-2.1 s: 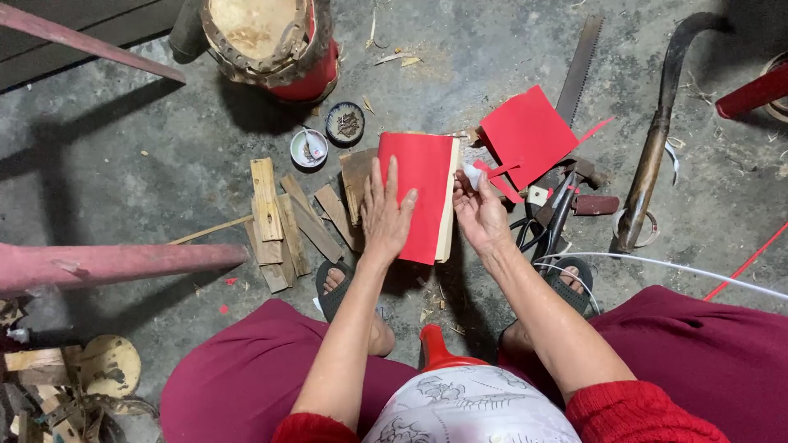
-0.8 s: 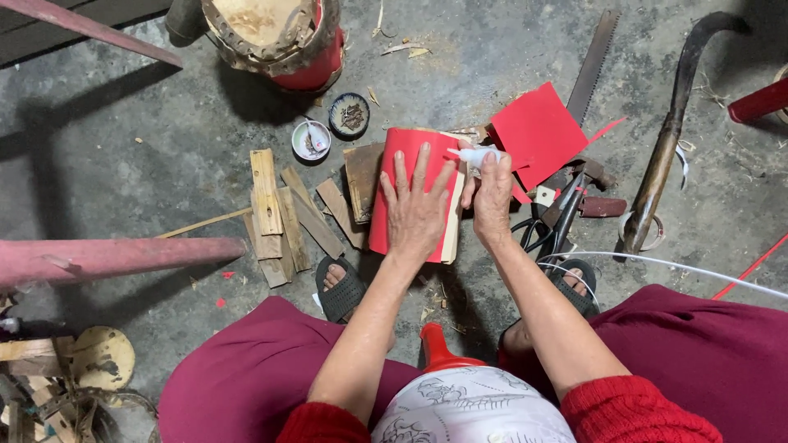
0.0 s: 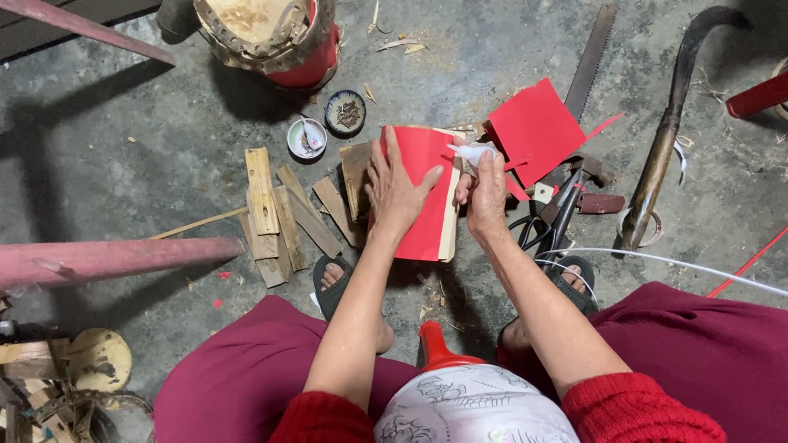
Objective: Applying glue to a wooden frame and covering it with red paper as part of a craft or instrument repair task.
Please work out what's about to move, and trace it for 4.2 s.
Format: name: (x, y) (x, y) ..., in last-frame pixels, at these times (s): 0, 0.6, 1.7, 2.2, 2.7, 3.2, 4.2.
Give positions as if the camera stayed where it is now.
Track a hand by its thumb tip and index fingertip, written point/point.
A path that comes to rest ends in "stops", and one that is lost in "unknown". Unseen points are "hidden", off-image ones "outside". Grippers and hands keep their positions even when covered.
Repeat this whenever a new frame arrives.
small white glue tube: (474, 154) (482, 165) (451, 205) (478, 223) (464, 234) (445, 242) (444, 241)
wooden frame wrapped in red paper: (415, 192) (413, 189) (407, 178) stops
left hand: (441, 168)/(390, 127) (453, 146)/(414, 119) (424, 244)/(420, 228) (426, 247)/(420, 228) (419, 235)/(411, 233) (418, 234)/(410, 235) (414, 235)/(406, 237)
right hand: (493, 149)/(474, 152) (502, 162)/(487, 163) (467, 193)/(453, 199) (489, 220)/(485, 222) (465, 237)/(466, 234) (446, 242)/(450, 239) (444, 241)/(448, 240)

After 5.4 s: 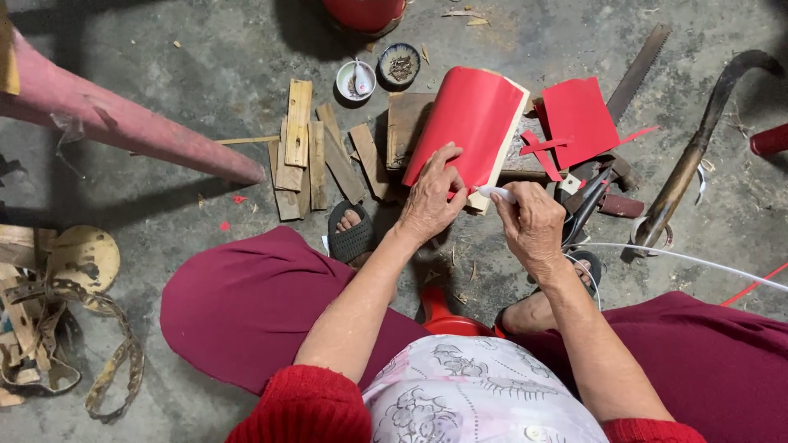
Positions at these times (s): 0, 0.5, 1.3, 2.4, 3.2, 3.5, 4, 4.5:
small white glue tube: (495, 193) (497, 192) (499, 193) (494, 195) (502, 193) (498, 193) (499, 193) (499, 125)
right hand: (494, 193)/(504, 193) (494, 191)/(504, 191) (495, 192)/(507, 194) (489, 193)/(501, 196) (497, 194)/(509, 193) (492, 193)/(504, 194) (494, 193)/(506, 194) (502, 127)/(509, 130)

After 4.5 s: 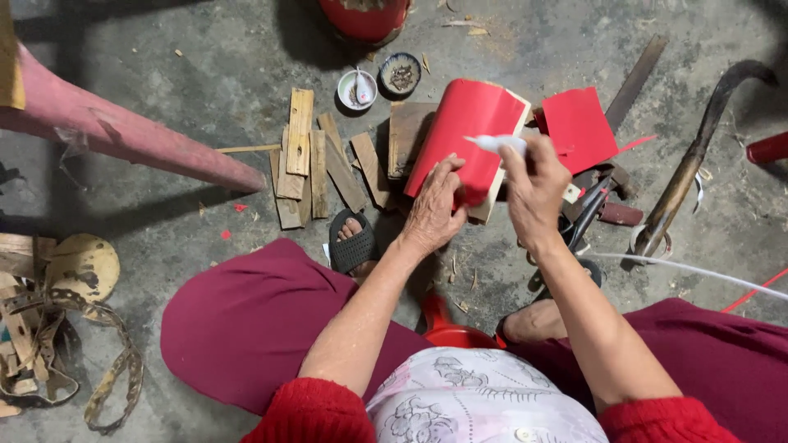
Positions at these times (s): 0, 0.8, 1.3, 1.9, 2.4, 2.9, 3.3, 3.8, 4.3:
small white glue tube: (500, 144) (365, 96) (361, 88) stops
small white glue tube: (363, 89) hidden hidden (387, 67) (528, 182) (519, 227) (514, 226) stops
wooden frame wrapped in red paper: (468, 145) (457, 114) (463, 114) (465, 151) (489, 162) stops
left hand: (464, 206)/(459, 193) (473, 174)/(468, 147) (480, 219)/(474, 182) (468, 197)/(471, 186) (482, 226)/(489, 205) stops
right hand: (502, 143)/(509, 146) (371, 99)/(374, 99) (370, 105)/(379, 97) (389, 77)/(395, 69) (536, 193)/(536, 193) (526, 228)/(531, 230) (520, 228)/(526, 229) stops

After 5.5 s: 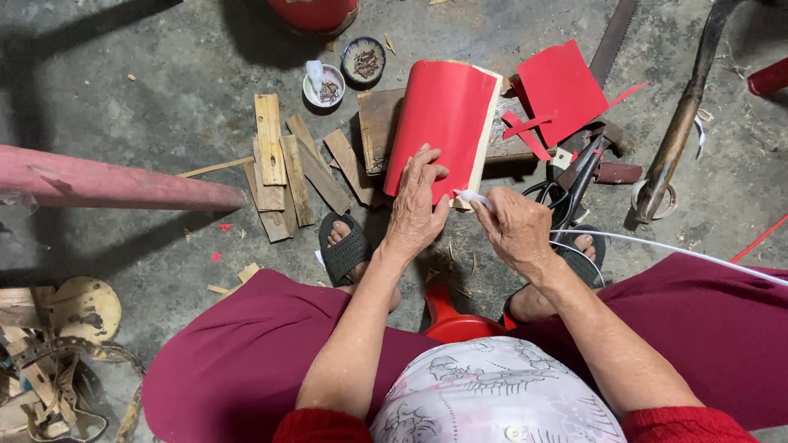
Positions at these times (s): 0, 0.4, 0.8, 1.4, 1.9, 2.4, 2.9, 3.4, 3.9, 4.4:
small white glue tube: (475, 199) (474, 199) (471, 202) (526, 157) (666, 128) outside (506, 191) (475, 191) stops
wooden frame wrapped in red paper: (442, 130) (443, 131) (443, 131) (443, 135) (453, 137) (456, 144) (447, 138) (442, 129) stops
right hand: (476, 199)/(493, 210) (473, 200)/(495, 215) (472, 201)/(489, 216) (540, 167)/(526, 161) (655, 154)/(649, 129) outside (510, 194)/(513, 198) (479, 192)/(486, 195) (478, 194)/(487, 205) (475, 199)/(487, 210)

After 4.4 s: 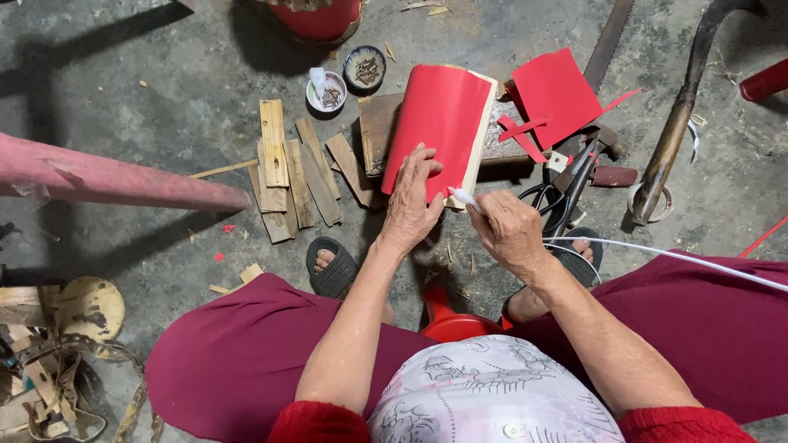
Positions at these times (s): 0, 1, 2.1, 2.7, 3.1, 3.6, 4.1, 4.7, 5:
small white glue tube: (465, 198) (463, 198) (463, 201) (494, 183) (498, 179) (497, 177) stops
left hand: (443, 196)/(442, 170) (442, 195)/(442, 168) (442, 196)/(442, 170) (443, 194)/(442, 182) (452, 193)/(443, 194) (458, 205)/(449, 179) (457, 210)/(443, 166) (448, 192)/(451, 174) (447, 216)/(451, 174)
right hand: (469, 202)/(481, 213) (468, 202)/(485, 208) (467, 208)/(485, 217) (487, 186)/(499, 198) (491, 180)/(498, 197) (493, 178)/(493, 192) (486, 175)/(481, 180) (490, 180)/(485, 188) (493, 179)/(486, 184)

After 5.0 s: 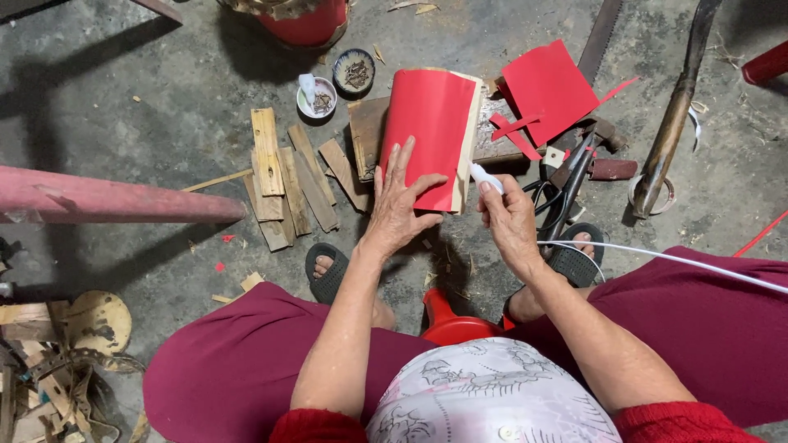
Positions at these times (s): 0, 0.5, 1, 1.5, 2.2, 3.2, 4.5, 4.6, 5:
small white glue tube: (485, 178) (478, 182) (479, 184) (471, 208) (462, 209) (464, 210) (463, 212) (463, 212) (471, 207)
left hand: (441, 222)/(443, 180) (440, 202)/(432, 200) (450, 200)/(441, 199) (446, 195)/(436, 198) (443, 203)/(426, 174) (447, 202)/(425, 162) stops
right hand: (485, 184)/(478, 189) (479, 189)/(477, 194) (479, 190)/(480, 197) (471, 214)/(488, 225) (464, 216)/(485, 229) (474, 219)/(481, 225) (465, 218)/(487, 232) (466, 217)/(488, 231) (479, 212)/(491, 222)

